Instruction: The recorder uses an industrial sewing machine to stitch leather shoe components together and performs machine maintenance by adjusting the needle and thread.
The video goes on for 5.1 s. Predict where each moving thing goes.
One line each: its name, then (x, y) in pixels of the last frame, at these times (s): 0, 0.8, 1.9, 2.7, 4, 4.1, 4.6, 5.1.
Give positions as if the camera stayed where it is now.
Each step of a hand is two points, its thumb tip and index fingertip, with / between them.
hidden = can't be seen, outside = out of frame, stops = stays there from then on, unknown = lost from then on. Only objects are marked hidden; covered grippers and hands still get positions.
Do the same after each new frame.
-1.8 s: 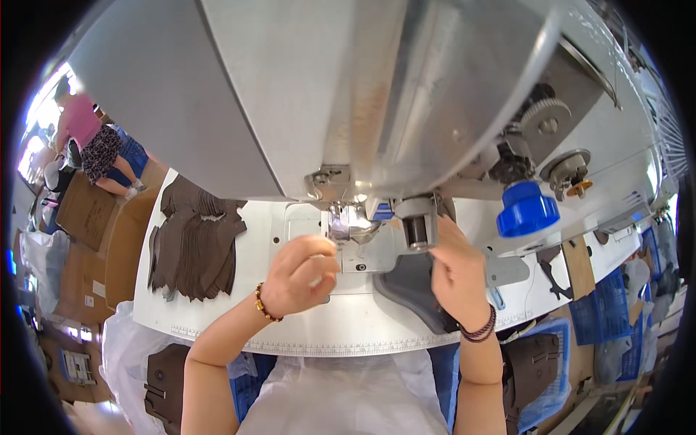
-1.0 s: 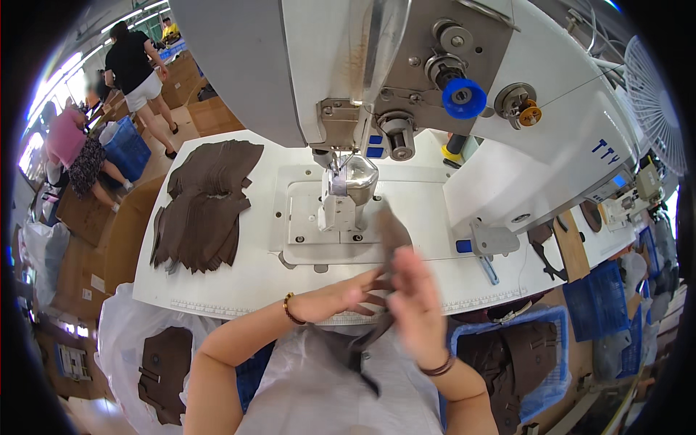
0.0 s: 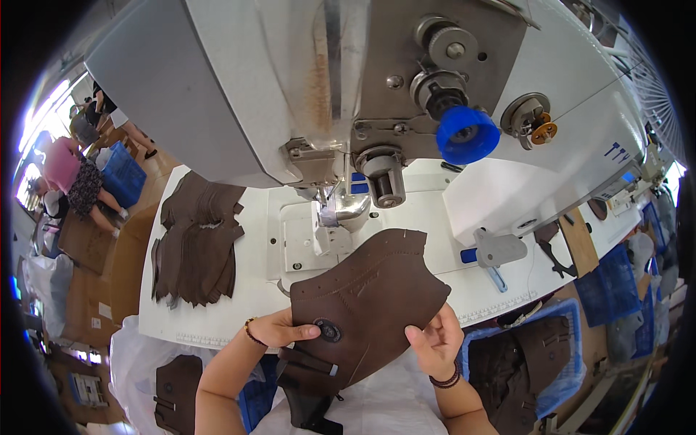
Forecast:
brown leather shoe upper with grey lining: (359, 313) (87, 370) (178, 398) stops
brown leather shoe upper with grey lining: hidden hidden hidden hidden (527, 309) (511, 283) (397, 296) (368, 323)
left hand: (316, 332)/(338, 314) (74, 395)/(68, 388) (248, 258)/(245, 244) (332, 273)/(334, 269) (334, 278)/(338, 276) (328, 275)/(331, 272) (318, 264)/(320, 252) (383, 302)/(341, 301)
right hand: (410, 334)/(426, 290) (360, 318)/(362, 282) (509, 293)/(515, 286) (484, 365)/(495, 361) (569, 274)/(558, 273) (540, 258)/(523, 250) (435, 235)/(444, 242) (368, 241)/(350, 238)

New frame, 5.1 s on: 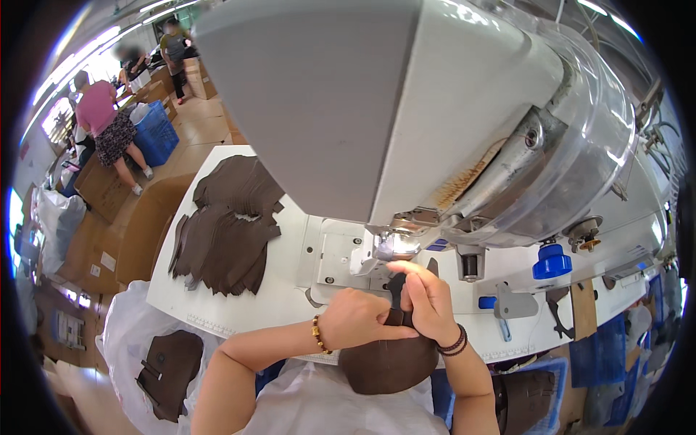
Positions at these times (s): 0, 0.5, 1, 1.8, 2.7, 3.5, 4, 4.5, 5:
brown leather shoe upper with grey lining: (391, 350) (386, 351) (393, 348) (393, 335) (386, 343) (386, 345) (382, 329) (385, 319) (388, 330)
left hand: (408, 333)/(370, 325) (419, 338)/(392, 332) (423, 332)/(416, 329) (401, 346)/(394, 302) (416, 359)/(419, 290) (393, 292)/(388, 308) (371, 276)/(363, 299) (372, 253)/(367, 280) (380, 264)/(371, 282)
right hand: (410, 277)/(392, 269) (439, 318)/(422, 299) (463, 323)/(448, 298) (417, 320)/(431, 319) (404, 352)/(403, 334) (397, 382)/(391, 370) (394, 370)/(404, 374) (404, 353)/(412, 340) (422, 303)/(442, 260)

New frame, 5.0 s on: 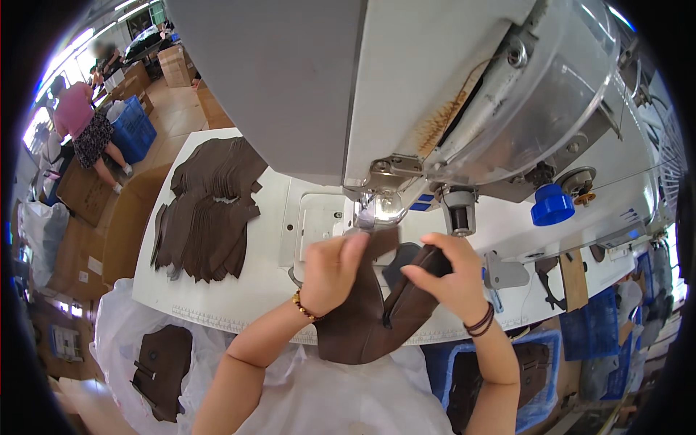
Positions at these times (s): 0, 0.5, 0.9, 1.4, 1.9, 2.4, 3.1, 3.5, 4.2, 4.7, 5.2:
brown leather shoe upper with grey lining: (375, 304) (376, 301) (374, 296) (366, 291) (374, 290) (381, 292) (377, 296) (380, 295) (381, 300) (379, 300) (384, 297)
curved brown leather strip: hidden hidden hidden hidden hidden (278, 202) (304, 282) (331, 297) (332, 295) (324, 293) (331, 293)
left hand: (362, 235)/(354, 255) (389, 250)/(366, 267) (383, 236)/(380, 260) (280, 165)/(276, 170) (278, 165)/(278, 167) (274, 173)/(272, 158) (325, 249)/(334, 238) (352, 260)/(369, 247) (351, 257)/(368, 244) (352, 245)/(369, 230) (350, 242)/(368, 225)
right hand: (409, 274)/(427, 228) (416, 232)/(409, 219) (411, 252)/(394, 229) (403, 253)/(389, 228) (408, 251)/(389, 231) (414, 252)/(390, 232) (408, 257)/(394, 235) (408, 263)/(387, 241) (410, 267)/(388, 236) (409, 257)/(380, 232) (408, 249)/(384, 223)

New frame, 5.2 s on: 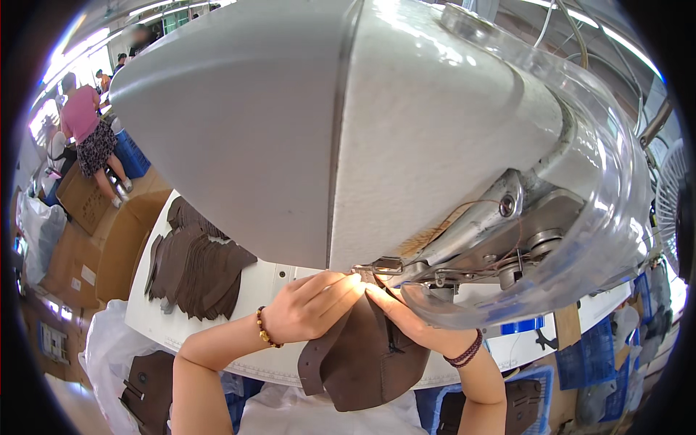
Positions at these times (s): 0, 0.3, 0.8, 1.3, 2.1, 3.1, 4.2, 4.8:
brown leather shoe upper with grey lining: (370, 353) (371, 352) (372, 352) (372, 352) (381, 334) (341, 325) (356, 331) (361, 325)
curved brown leather strip: (319, 348) (319, 347) (319, 346) (320, 345) (330, 336) (303, 327) (319, 344) (322, 337)
left hand: (339, 301)/(357, 287) (338, 300)/(357, 287) (338, 302)/(358, 287) (340, 305)/(362, 292) (353, 292)/(369, 278) (330, 305)/(356, 284) (328, 315)/(337, 309) (336, 304)/(344, 299)
right hand: (395, 308)/(372, 284) (405, 300)/(375, 283) (394, 310)/(379, 282) (398, 310)/(377, 282) (418, 296)/(435, 256) (364, 354)/(342, 341) (365, 376)/(353, 354) (374, 368)/(366, 341)

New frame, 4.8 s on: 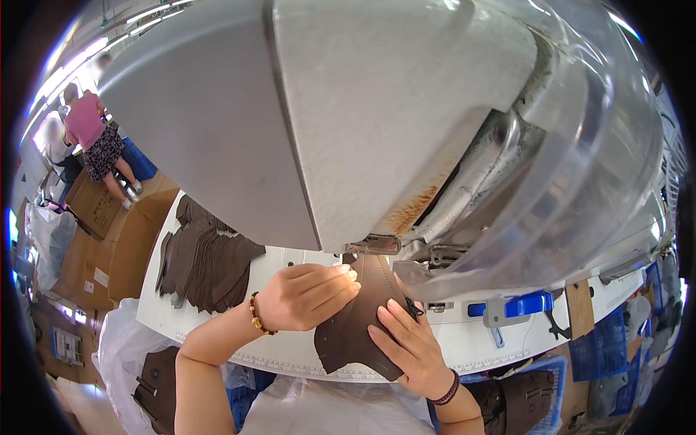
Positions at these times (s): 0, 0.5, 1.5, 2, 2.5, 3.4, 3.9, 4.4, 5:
brown leather shoe upper with grey lining: (368, 313) (369, 304) (372, 298) (376, 292) (378, 281) (379, 277) (373, 275) (373, 267) (372, 264)
curved brown leather strip: (328, 326) (334, 307) (339, 317) (347, 308) (352, 292) (351, 274) (350, 275) (354, 268) (357, 261)
left hand: (342, 292)/(349, 286) (339, 284)/(356, 271) (332, 299)/(342, 296) (336, 291)/(350, 287) (336, 282)/(351, 271) (352, 307)/(363, 303) (351, 306)/(359, 304) (356, 294)/(371, 290) (352, 284)/(364, 280)
right hand: (382, 357)/(374, 329) (387, 340)/(380, 311) (392, 331)/(382, 306) (401, 318)/(395, 293) (416, 298)/(412, 276) (391, 307)/(383, 294) (399, 313)/(383, 298) (405, 296)/(403, 285) (406, 289)/(392, 275)

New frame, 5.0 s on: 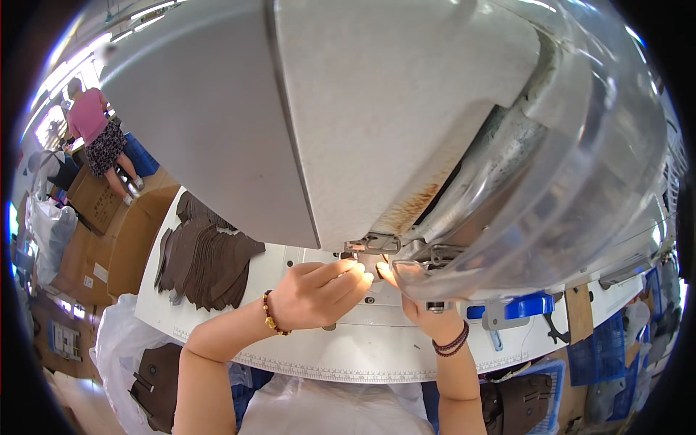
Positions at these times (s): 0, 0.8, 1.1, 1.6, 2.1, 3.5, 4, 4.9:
brown leather shoe upper with grey lining: (372, 264) (372, 259) hidden hidden hidden (417, 343) (386, 318) (401, 308)
left hand: (351, 284)/(363, 280) (340, 277)/(354, 263) (336, 266)/(348, 260) (341, 262)/(345, 258) (342, 261)/(347, 257) (342, 370)/(370, 368) (381, 360)/(391, 331) (225, 230)/(226, 229)
right hand: (405, 290)/(391, 276) (394, 297)/(379, 273) (401, 293)/(381, 264) (403, 280)/(383, 253) (404, 280)/(389, 252) (522, 299)/(526, 276) (401, 292)/(414, 280) (414, 277)/(433, 274)

